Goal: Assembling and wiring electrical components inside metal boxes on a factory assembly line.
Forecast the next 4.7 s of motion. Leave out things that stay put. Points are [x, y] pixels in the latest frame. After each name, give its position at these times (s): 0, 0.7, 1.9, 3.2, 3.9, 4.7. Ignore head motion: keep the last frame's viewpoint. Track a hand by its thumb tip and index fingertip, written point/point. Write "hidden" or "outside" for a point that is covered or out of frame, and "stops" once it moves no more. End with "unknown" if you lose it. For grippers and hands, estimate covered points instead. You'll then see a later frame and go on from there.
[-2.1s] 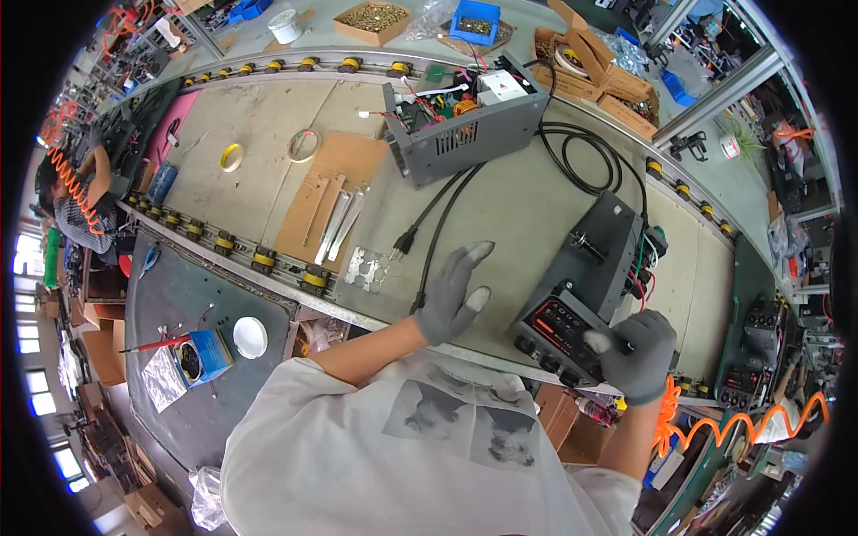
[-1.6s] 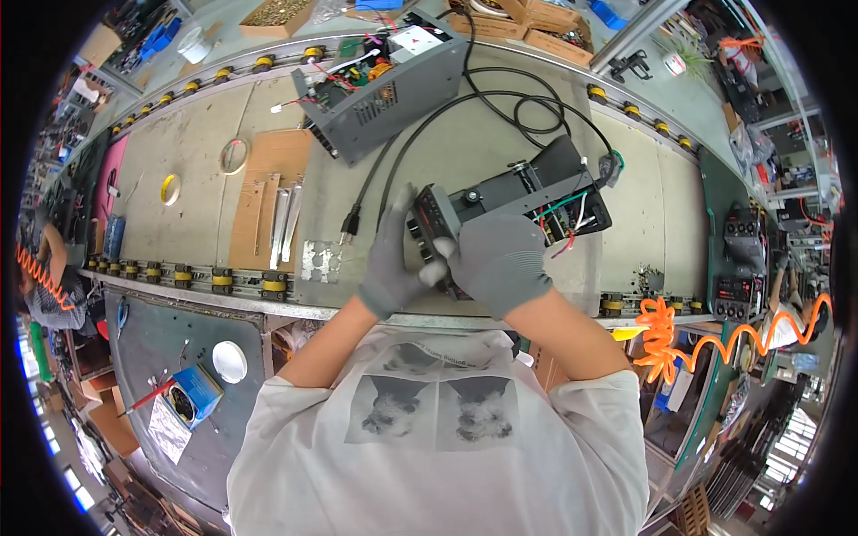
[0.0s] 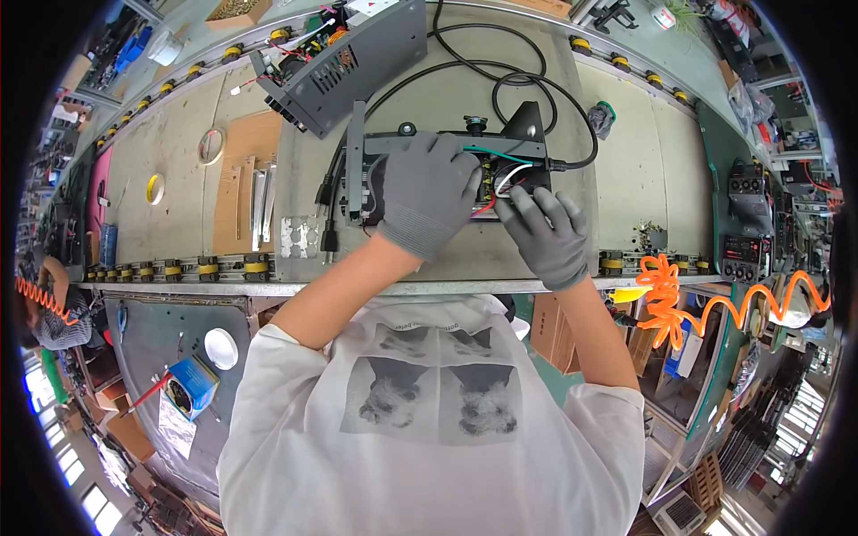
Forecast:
left hand: [473, 178]/[468, 159] [468, 226]/[449, 216] [497, 217]/[489, 219] [445, 146]/[453, 131] [448, 158]/[460, 131] [479, 173]/[495, 159]
right hand: [517, 216]/[506, 201] [505, 203]/[519, 186] [512, 212]/[501, 194] [512, 178]/[521, 172] [520, 175]/[526, 169] [518, 185]/[523, 173]

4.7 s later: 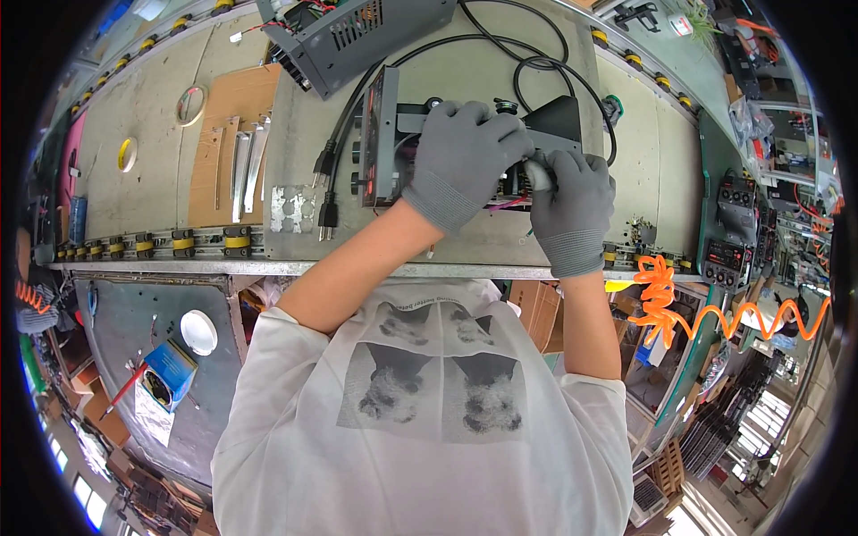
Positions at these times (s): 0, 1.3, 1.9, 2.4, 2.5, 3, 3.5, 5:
grey metal welder chassis with circuit board and power cord: [472, 154] [474, 156] [473, 155] [473, 152] [474, 151] [476, 155] [484, 156] [466, 192]
left hand: [500, 157]/[521, 145] [502, 162]/[520, 140] [505, 146]/[501, 124] [503, 145]/[502, 123] [500, 146]/[500, 122] [500, 148]/[501, 129] [483, 151]/[501, 120] [478, 130]/[477, 109]
right hand: [538, 174]/[545, 162] [538, 171]/[542, 169] [540, 167]/[547, 169] [541, 175]/[542, 167] [538, 175]/[540, 168] [545, 166]/[554, 149] [605, 201]/[628, 187] [551, 148]/[556, 132]

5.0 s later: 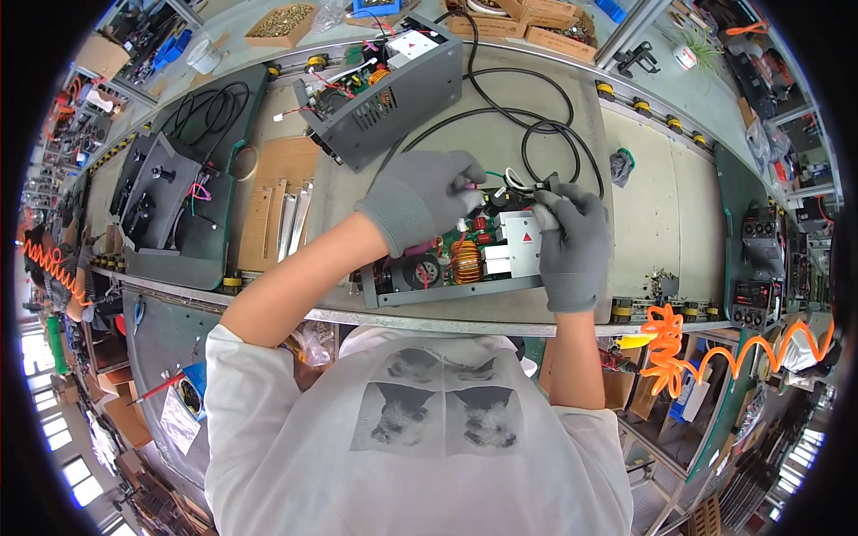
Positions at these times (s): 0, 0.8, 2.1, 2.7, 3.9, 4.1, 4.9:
grey metal welder chassis with circuit board and power cord: [463, 255] [479, 255] [477, 252] [479, 245] [475, 250] [475, 251] [471, 243]
left hand: [472, 200]/[473, 181] [533, 182]/[537, 177] [537, 188]/[532, 182] [549, 206]/[548, 192] [523, 200]/[528, 192] [520, 200]/[524, 191] [486, 122]/[485, 109]
right hand: [540, 210]/[544, 195] [569, 228]/[569, 203] [558, 228]/[561, 214] [570, 199]/[571, 199] [553, 221]/[573, 199] [552, 221]/[572, 198] [562, 245]/[584, 213]

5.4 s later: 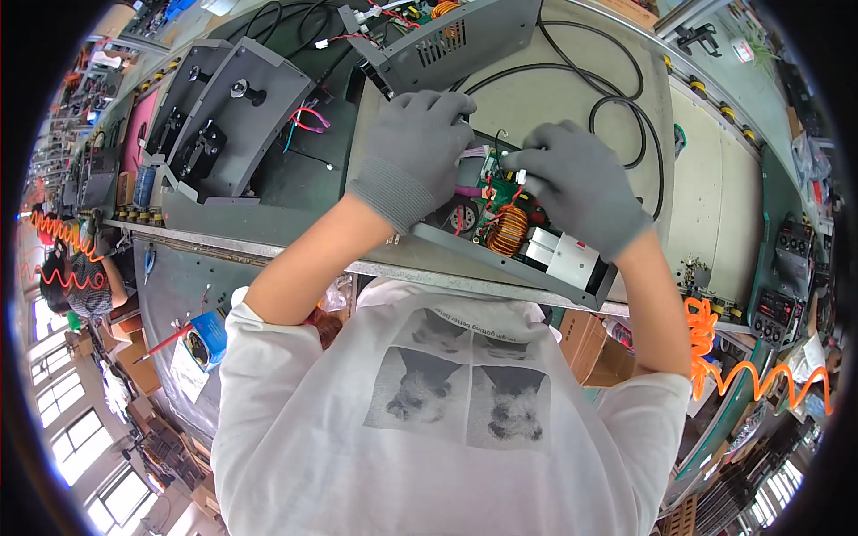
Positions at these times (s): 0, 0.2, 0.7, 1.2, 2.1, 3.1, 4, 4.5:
grey metal welder chassis with circuit board and power cord: [509, 217] [505, 218] [503, 219] [506, 222] [496, 225] [497, 237] stops
white ribbon cable with connector: hidden [456, 148] [440, 106] [436, 113] [430, 91] [422, 108] [402, 148] [395, 136]
left hand: [446, 149]/[465, 137] [458, 151]/[462, 139] [468, 135]/[458, 122] [466, 149]/[461, 139] [459, 129]/[470, 126] [450, 139]/[466, 142] [460, 172]/[453, 164] [429, 121]/[449, 150]
right hand: [535, 179]/[515, 165] [503, 185]/[479, 177] [513, 167]/[492, 151] [498, 167]/[487, 151] [467, 182]/[479, 179] [486, 227]/[468, 210] [490, 186]/[492, 180] [463, 196]/[483, 192]

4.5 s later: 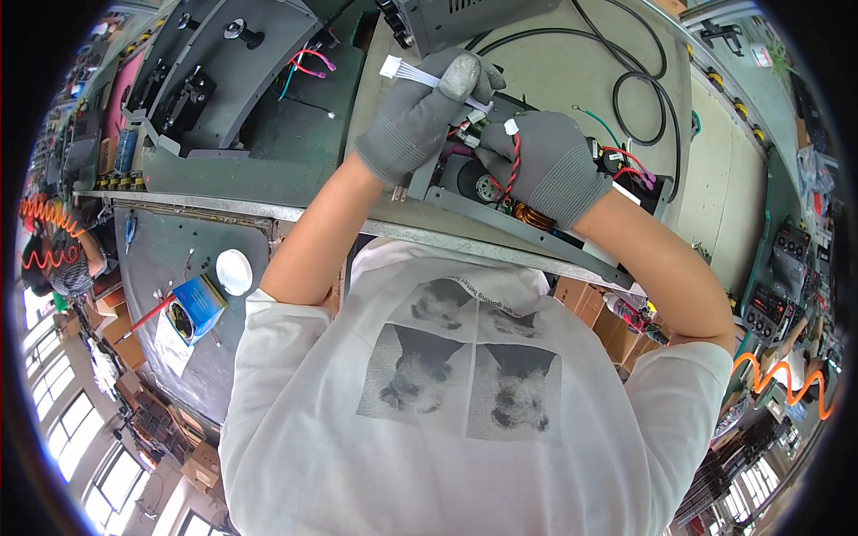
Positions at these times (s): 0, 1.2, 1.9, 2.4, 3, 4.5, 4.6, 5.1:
white ribbon cable with connector: [422, 78] [429, 80] [429, 80] [459, 59] [483, 77] [530, 117] stops
left hand: [467, 63]/[480, 100] [478, 61]/[519, 73] [462, 62]/[502, 57] [510, 68]/[530, 90] [510, 117]/[500, 90] [477, 128]/[486, 62] stops
right hand: [484, 153]/[504, 152] [485, 154]/[482, 143] [452, 164]/[452, 148] [529, 121]/[534, 118] [516, 129]/[520, 81] [521, 126]/[514, 99] [519, 130]/[512, 102] [529, 68]/[539, 77]

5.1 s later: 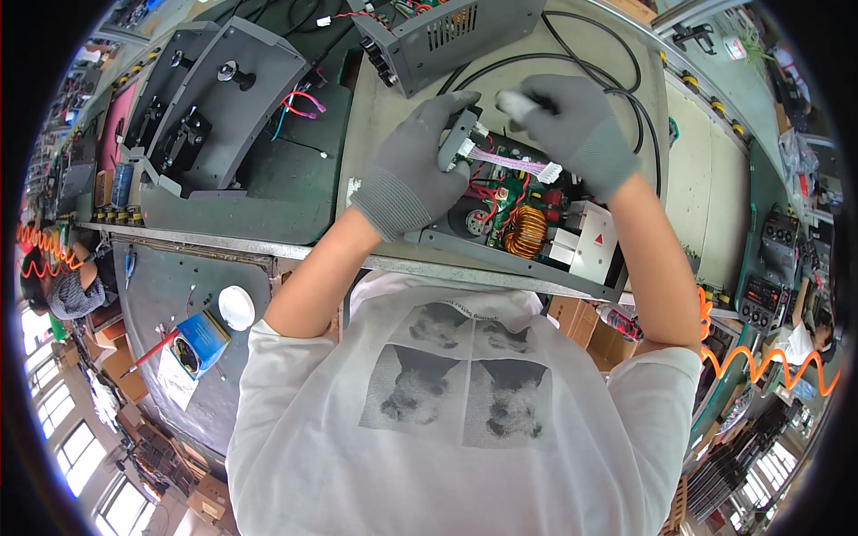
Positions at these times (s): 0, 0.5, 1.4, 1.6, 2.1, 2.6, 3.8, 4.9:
white ribbon cable with connector: [509, 162] [501, 144] [498, 155] [499, 156] [507, 156] [517, 160] hidden hidden
left hand: [458, 162]/[468, 99] [499, 195]/[470, 124] [485, 245]/[474, 214] [485, 244]/[474, 214] [487, 246]/[475, 219] [487, 248]/[476, 220] [481, 134]/[461, 96] [456, 188]/[460, 170]
right hand: [504, 102]/[515, 108] [532, 114]/[527, 104] [534, 155]/[509, 156] [527, 158]/[518, 154] [530, 157]/[527, 153] [515, 147]/[524, 127] [503, 101]/[512, 104] [499, 195]/[478, 184]

